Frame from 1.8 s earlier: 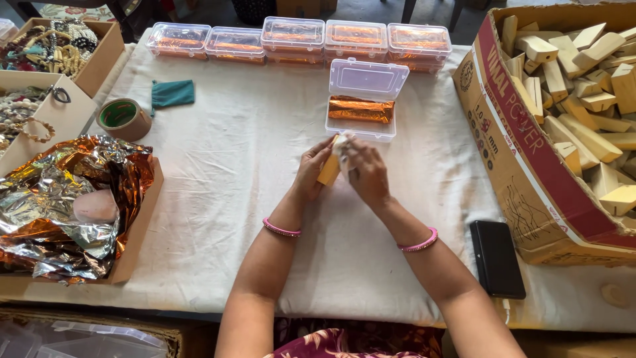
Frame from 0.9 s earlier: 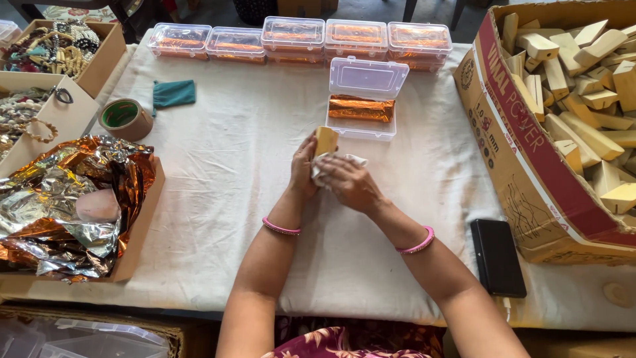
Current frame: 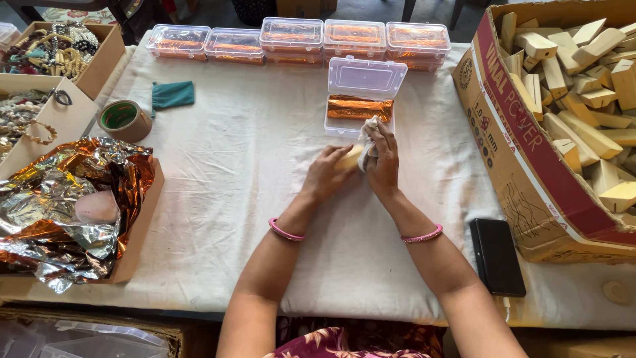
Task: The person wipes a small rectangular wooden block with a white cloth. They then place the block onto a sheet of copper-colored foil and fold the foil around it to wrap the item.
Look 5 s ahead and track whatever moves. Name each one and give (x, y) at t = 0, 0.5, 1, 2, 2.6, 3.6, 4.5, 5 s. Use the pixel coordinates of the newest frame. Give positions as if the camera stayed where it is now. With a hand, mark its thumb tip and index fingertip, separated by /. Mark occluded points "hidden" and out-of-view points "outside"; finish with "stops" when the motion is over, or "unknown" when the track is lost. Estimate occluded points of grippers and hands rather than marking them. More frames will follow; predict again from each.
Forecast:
pair of small wooden blocks: (349, 158) (323, 144) (325, 144) (319, 151) (338, 144) (335, 160) stops
white wiping cloth: (368, 141) (321, 163) (319, 170) (322, 185) (334, 162) (344, 163) (354, 150) (351, 153)
left hand: (352, 163)/(350, 143) (306, 135)/(324, 129) (305, 135)/(317, 123) (309, 137)/(314, 123) (329, 138)/(338, 127) (326, 147)/(333, 133) (316, 136)/(345, 125) (307, 133)/(341, 122)
right hand: (375, 148)/(368, 126) (327, 182)/(315, 169) (326, 185)/(311, 170) (329, 196)/(315, 191) (337, 174)/(329, 163) (351, 176)/(340, 157) (354, 165)/(349, 143) (356, 170)/(347, 145)

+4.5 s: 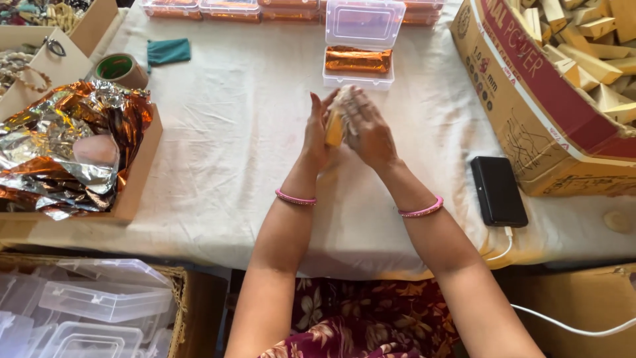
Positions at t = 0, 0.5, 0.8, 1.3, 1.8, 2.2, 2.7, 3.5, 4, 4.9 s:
pair of small wooden blocks: (335, 125) (332, 123) (329, 101) (328, 98) (329, 114) (330, 122) (330, 120) (333, 121) stops
white wiping cloth: (345, 107) (342, 110) (325, 121) (326, 119) (332, 119) (339, 112) (336, 112) (342, 106) (343, 105) (338, 111)
left hand: (309, 95)/(336, 87) (300, 93)/(333, 85) (292, 93)/(323, 83) (289, 94)/(319, 83) (297, 96)/(323, 87) (302, 92)/(332, 87) (304, 90)/(331, 85) (307, 90)/(335, 86) (308, 89)/(335, 87) (317, 88)/(344, 94)
right hand: (346, 123)/(341, 100) (347, 128)/(338, 102) (335, 136)/(323, 117) (331, 136)/(324, 112) (339, 133)/(328, 115) (346, 126)/(334, 107) (347, 125)/(333, 105) (352, 123)/(339, 100) (349, 124)/(340, 99) (345, 130)/(335, 108)

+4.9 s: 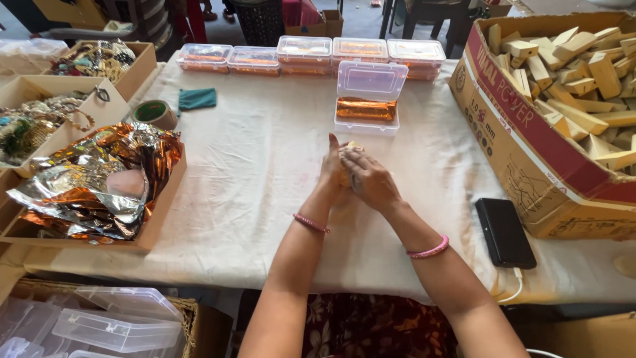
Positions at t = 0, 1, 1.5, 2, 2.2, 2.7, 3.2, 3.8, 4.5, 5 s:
pair of small wooden blocks: (345, 167) (345, 147) (339, 145) (332, 149) (340, 170) (347, 171) (338, 147) (344, 146) (343, 152) (338, 164)
white wiping cloth: (349, 156) (337, 165) (338, 158) (332, 168) (351, 155) (362, 150) (346, 176) (353, 174) (366, 160) (359, 167)
left hand: (329, 135)/(354, 140) (310, 141)/(340, 133) (316, 140)/(333, 134) (324, 150)/(327, 134) (326, 149)/(339, 136) (337, 150)/(353, 144) (333, 147)/(323, 132) (353, 158)/(330, 138) (353, 154)/(332, 141) (348, 154)/(328, 141)
right hand: (355, 173)/(346, 153) (346, 176)/(337, 160) (343, 176)/(337, 165) (337, 184)/(330, 178) (355, 170)/(348, 156) (360, 165)/(353, 149) (351, 178)/(345, 173) (359, 166)/(353, 152) (361, 166)/(365, 147) (362, 173)/(359, 151)

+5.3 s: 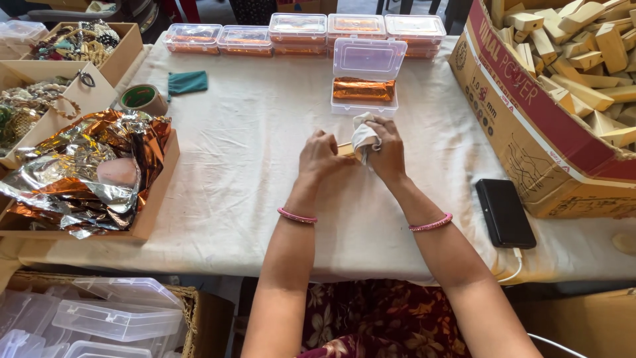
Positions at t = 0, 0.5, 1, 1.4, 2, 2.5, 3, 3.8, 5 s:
pair of small wooden blocks: (346, 151) (338, 152) (341, 155) (339, 152) (348, 150) (342, 148) (341, 149) (333, 127) (339, 141)
white wiping cloth: (365, 136) (359, 144) (355, 150) (355, 146) (340, 146) (353, 141) (347, 125) (330, 146) (348, 129)
left hand: (354, 160)/(333, 151) (346, 166)/(337, 130) (354, 170)/(336, 115) (348, 164)/(336, 125) (333, 161)/(334, 115) (350, 158)/(338, 116) (335, 126)/(343, 122) (304, 119)/(331, 112) (339, 132)/(329, 113)
right hand: (368, 143)/(365, 121) (360, 153)/(355, 138) (354, 160)/(347, 142) (346, 162)/(349, 139) (341, 158)/(335, 148) (352, 151)/(346, 142) (351, 144)/(342, 133) (336, 163)/(325, 153) (353, 149)/(345, 139)

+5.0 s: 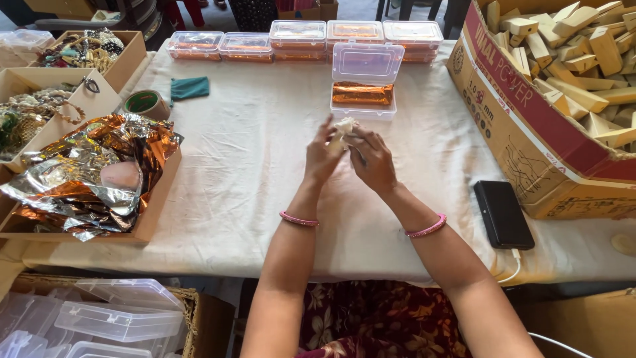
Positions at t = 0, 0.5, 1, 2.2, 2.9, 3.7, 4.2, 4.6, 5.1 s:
pair of small wooden blocks: (338, 142) (340, 154) (343, 165) (353, 144) (314, 152) stops
white wiping cloth: (345, 130) (364, 148) (358, 136) (437, 156) (425, 144) stops
pale pink stone: (120, 175) (120, 175) (120, 175) (120, 175) (122, 167) (124, 159) (115, 157) (105, 154) (27, 161)
copper and silver foil sheet: hidden hidden hidden hidden hidden hidden hidden (167, 127) (144, 159)
left hand: (337, 134)/(327, 115) (339, 152)/(338, 122) (349, 149)/(341, 144) (358, 146)/(358, 123) (116, 126)/(113, 118) (156, 164)/(119, 148) (149, 150)/(126, 140) (161, 154)/(116, 134) (84, 149)/(47, 156)
right hand: (351, 150)/(343, 140) (346, 157)/(340, 149) (359, 144)/(356, 135) (407, 132)/(405, 120) (380, 127)/(378, 130) (144, 145)/(128, 144) (139, 135)/(142, 133) (142, 115)/(147, 143) (128, 164)/(132, 151)

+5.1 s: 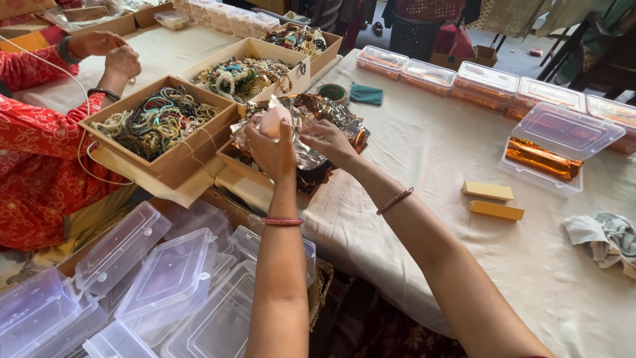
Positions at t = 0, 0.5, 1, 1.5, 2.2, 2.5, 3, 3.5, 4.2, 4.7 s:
pair of small wooden blocks: (492, 200) (492, 200) (492, 200) (492, 200) (517, 217) (512, 220) (581, 201) (510, 228) stops
pale pink stone: (274, 121) (275, 123) (288, 141) (373, 185) stops
copper and silver foil sheet: (310, 144) (333, 113) (515, 147) (492, 171) (451, 184) (452, 187) (487, 202) (476, 205) stops
left hand: (286, 122)/(257, 117) (291, 123)/(250, 113) (290, 133)/(280, 125) (467, 183)/(448, 146) (427, 178)/(431, 150) (432, 183)/(434, 167) (462, 203)/(476, 189) (455, 210)/(455, 187) (471, 202)/(473, 195) (460, 213)/(467, 209)
right hand: (300, 144)/(303, 134) (349, 135)/(345, 123) (511, 184)/(518, 187) (491, 206)/(490, 198) (475, 242)/(496, 196) (480, 234)/(498, 190) (534, 211)/(559, 201) (492, 238)/(509, 221) (493, 237)/(497, 219) (495, 235)/(506, 210)

